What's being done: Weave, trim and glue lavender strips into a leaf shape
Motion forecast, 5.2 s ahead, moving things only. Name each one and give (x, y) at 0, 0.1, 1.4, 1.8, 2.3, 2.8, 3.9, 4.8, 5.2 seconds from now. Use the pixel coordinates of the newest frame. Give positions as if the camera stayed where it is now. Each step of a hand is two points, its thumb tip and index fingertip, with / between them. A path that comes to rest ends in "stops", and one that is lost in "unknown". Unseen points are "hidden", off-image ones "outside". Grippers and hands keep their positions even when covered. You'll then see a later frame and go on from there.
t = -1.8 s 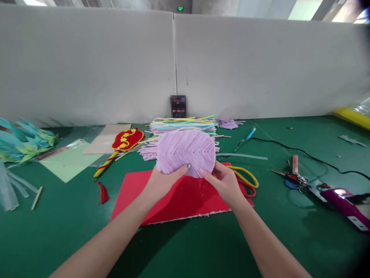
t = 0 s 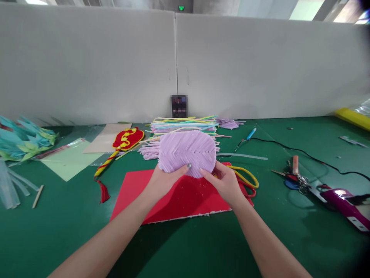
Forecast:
lavender woven leaf: (187, 153) (187, 154) (171, 150) stops
yellow hot glue gun: hidden hidden (205, 163) (205, 163) (205, 163) (205, 163) (205, 163) (237, 144) (249, 148)
red and yellow scissors: (242, 178) (242, 178) (242, 178) (230, 175) (235, 179) (240, 180) (247, 173) (258, 185) (258, 185)
left hand: (189, 163)/(180, 149) (189, 163)/(180, 149) (173, 156)/(169, 148) stops
right hand: (201, 172)/(199, 161) (200, 172)/(199, 162) (213, 164)/(219, 170) (230, 168)/(229, 166) (233, 176)/(235, 168) (246, 183)/(238, 167) (240, 170)/(242, 167) (249, 158)/(251, 154) (252, 152)/(260, 154)

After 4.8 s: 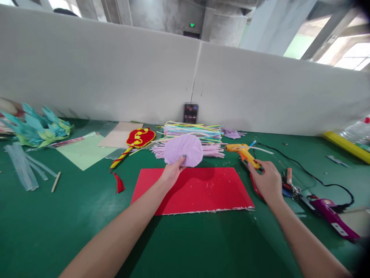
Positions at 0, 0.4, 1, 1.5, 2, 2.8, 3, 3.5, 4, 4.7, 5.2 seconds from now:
lavender woven leaf: (183, 150) (184, 151) (195, 160) (214, 153) (211, 154) (198, 159) (200, 160) stops
yellow hot glue gun: (242, 151) (251, 156) stops
left hand: (185, 157)/(182, 149) (185, 157)/(182, 149) (195, 166)/(192, 156) (177, 160)/(187, 159) (193, 171)/(193, 173) (195, 174)/(194, 171) stops
right hand: (251, 164)/(253, 161) (253, 160)/(259, 163) (204, 166)/(202, 166) (219, 160)/(218, 165) (217, 162)/(217, 169) (203, 172)/(202, 171) (202, 172)/(201, 170) (200, 174)/(201, 172) stops

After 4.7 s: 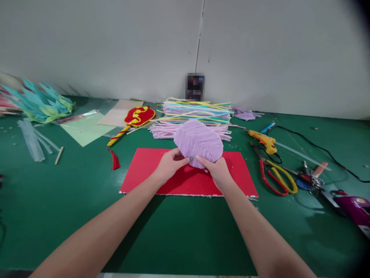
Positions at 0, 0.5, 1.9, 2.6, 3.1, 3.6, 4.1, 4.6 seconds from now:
lavender woven leaf: (198, 142) (199, 142) (198, 142) (198, 143) (197, 145) (196, 145) (196, 145) (198, 156)
left hand: (191, 159)/(191, 154) (191, 159)/(191, 154) (192, 159)/(192, 153) (192, 159)/(192, 153) (191, 157)/(190, 154) (191, 158)/(190, 156) (186, 151)/(187, 147) (188, 155)/(190, 152)
right hand: (197, 157)/(198, 155) (196, 157)/(198, 156) (197, 157)/(198, 151) (196, 157)/(197, 151) (196, 159)/(197, 148) (195, 159)/(197, 150) (195, 159)/(196, 150) (216, 146)/(210, 142)

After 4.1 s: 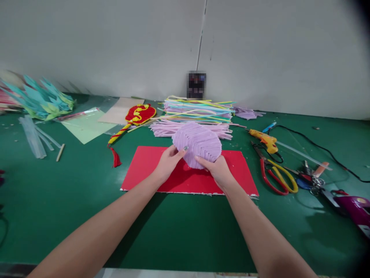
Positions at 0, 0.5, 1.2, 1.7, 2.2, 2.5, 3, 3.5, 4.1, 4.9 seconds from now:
lavender woven leaf: (197, 144) (199, 154) (193, 163) (193, 162) (190, 150) (191, 151) (192, 149) (195, 145) (220, 134) (216, 135)
left hand: (187, 149)/(188, 146) (189, 153)/(191, 150) (177, 143)/(180, 138) (172, 140)/(180, 138) (178, 141)/(179, 140) (170, 136)/(186, 144) (183, 146)/(188, 146) (191, 159)/(193, 151) (167, 136)/(184, 137) (187, 152)/(186, 151)
right hand: (196, 158)/(197, 148) (217, 145)/(211, 141) (210, 147)/(203, 144) (210, 147)/(208, 142) (209, 147)/(206, 144) (209, 148)/(208, 144) (210, 146)/(210, 143) (212, 146)/(212, 143) (232, 142)/(234, 142) (230, 142)/(232, 142)

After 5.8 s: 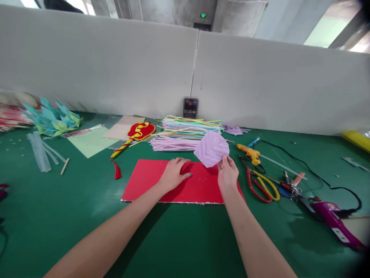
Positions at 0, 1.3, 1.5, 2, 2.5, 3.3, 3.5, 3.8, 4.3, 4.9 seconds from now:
lavender woven leaf: (212, 149) (194, 166) (194, 166) (194, 166) (194, 166) (194, 166) (194, 166) (194, 166) (198, 168) (200, 159)
red and yellow scissors: (258, 181) (258, 181) (258, 181) (255, 183) (244, 179) (194, 158) (204, 158) (221, 157) (229, 153) (240, 154)
left hand: (192, 174)/(192, 162) (176, 155)/(173, 149) (176, 155)/(173, 151) (175, 155)/(173, 151) (177, 156)/(174, 149) (178, 156)/(175, 148) (180, 156)/(177, 149) (175, 156)/(176, 151) (189, 158)/(188, 154) (192, 151)/(192, 146)
right hand: (224, 156)/(225, 155) (223, 160)/(222, 157) (248, 172)/(249, 170) (255, 181)/(263, 176) unknown

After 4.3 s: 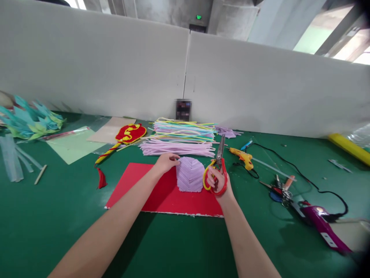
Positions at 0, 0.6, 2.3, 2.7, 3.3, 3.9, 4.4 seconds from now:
lavender woven leaf: (190, 175) (192, 166) (180, 133) (185, 136) stops
red and yellow scissors: (217, 170) (228, 175) hidden hidden (203, 187) stops
left hand: (181, 163)/(180, 159) (184, 157)/(185, 151) (176, 139)/(178, 134) (180, 142)/(182, 137) stops
right hand: (209, 167)/(212, 167) (218, 164)/(220, 162) unknown

